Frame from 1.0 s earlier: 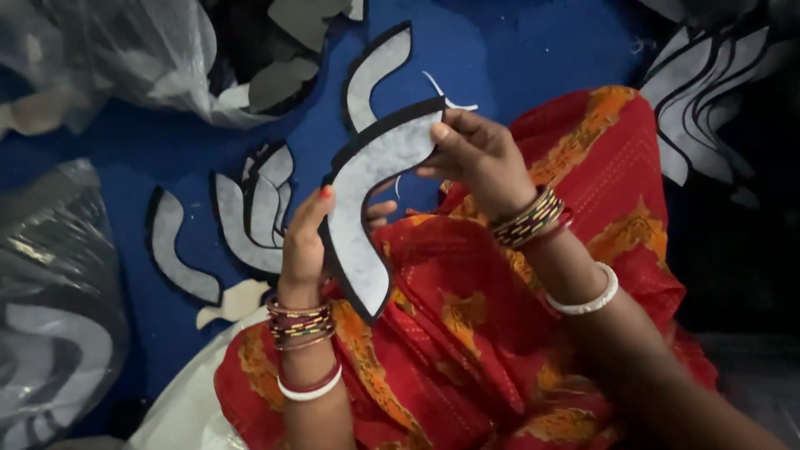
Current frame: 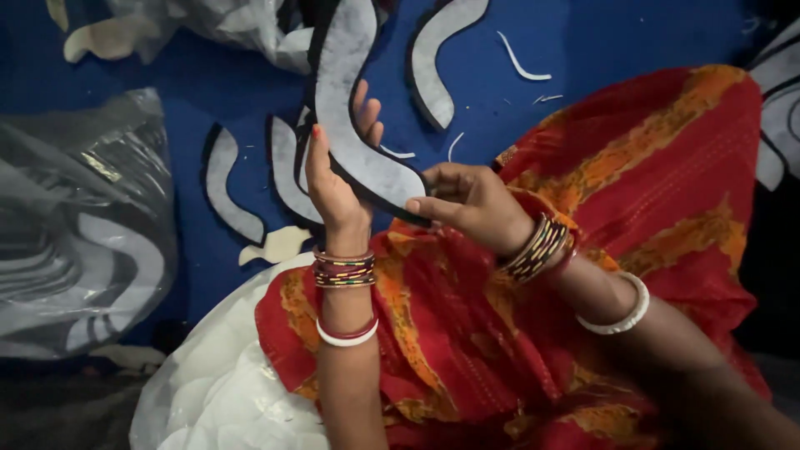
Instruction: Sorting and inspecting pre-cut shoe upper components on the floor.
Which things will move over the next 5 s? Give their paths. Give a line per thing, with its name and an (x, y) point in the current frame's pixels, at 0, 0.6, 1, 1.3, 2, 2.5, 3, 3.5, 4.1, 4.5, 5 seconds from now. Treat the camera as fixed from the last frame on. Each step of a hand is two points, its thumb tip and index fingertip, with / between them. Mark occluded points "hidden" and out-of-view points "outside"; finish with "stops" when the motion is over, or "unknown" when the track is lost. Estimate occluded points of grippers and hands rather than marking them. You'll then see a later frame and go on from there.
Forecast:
stack of curved grey and black shoe pieces: (338, 135) (321, 132) (315, 130) (317, 130) (360, 103) (349, 116) (394, 113) (249, 143) (145, 241) (152, 233) (240, 168)
curved grey shoe piece with black edge: hidden hidden hidden hidden hidden hidden (477, 140) (520, 76) (220, 230) (197, 272) (197, 272)
curved grey shoe piece with black edge: (424, 53) (424, 53) (424, 53) (424, 53) (424, 53) (424, 53) (424, 53) (424, 53) (424, 53) (398, 82) (441, 68)
left hand: (316, 126)/(341, 87) (302, 134)/(319, 93) (295, 134)/(314, 93) (298, 135)/(316, 92) (317, 127)/(352, 91) (357, 127)/(363, 94) (382, 139)/(395, 117) (215, 166)/(253, 119) (103, 267)/(121, 209) (99, 252)/(121, 194) (206, 178)/(252, 139)
right hand: (415, 205)/(413, 196) (410, 210)/(405, 172) (427, 199)/(406, 157) (434, 197)/(409, 158) (412, 182)/(420, 149) (424, 169)/(412, 160) (499, 165)/(473, 139) (612, 116)/(585, 101) (351, 225)/(326, 217) (397, 133)/(405, 102) (423, 129)/(448, 103)

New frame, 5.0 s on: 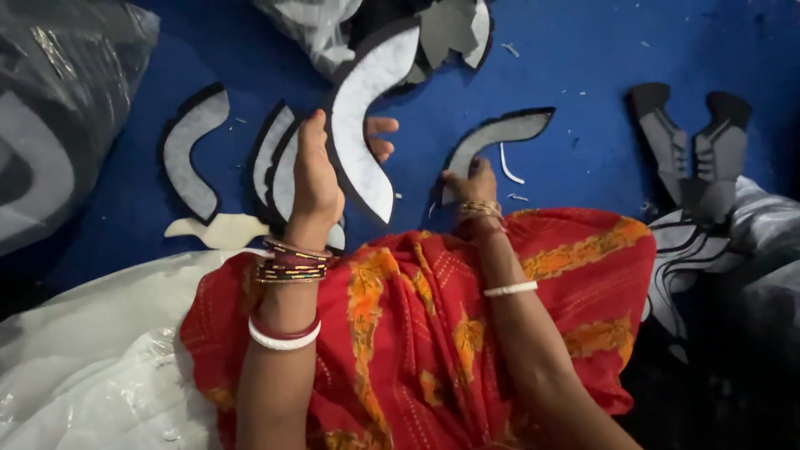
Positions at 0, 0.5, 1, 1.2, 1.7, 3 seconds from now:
stack of curved grey and black shoe pieces: (349, 119) (395, 146) (397, 143) (400, 143) (401, 133) (350, 115)
curved grey shoe piece with black edge: (481, 136) (404, 134) (402, 135) (405, 134) (404, 127) (351, 111)
left hand: (316, 110)/(373, 101) (361, 130)/(416, 129) (373, 134)/(431, 133) (375, 143)/(421, 139) (367, 136)/(428, 144) (314, 117)/(368, 105)
right hand: (444, 175)/(471, 165) (418, 192)/(428, 149) (418, 193)/(429, 149) (414, 194)/(424, 153) (413, 195)/(427, 162) (402, 216)/(429, 163)

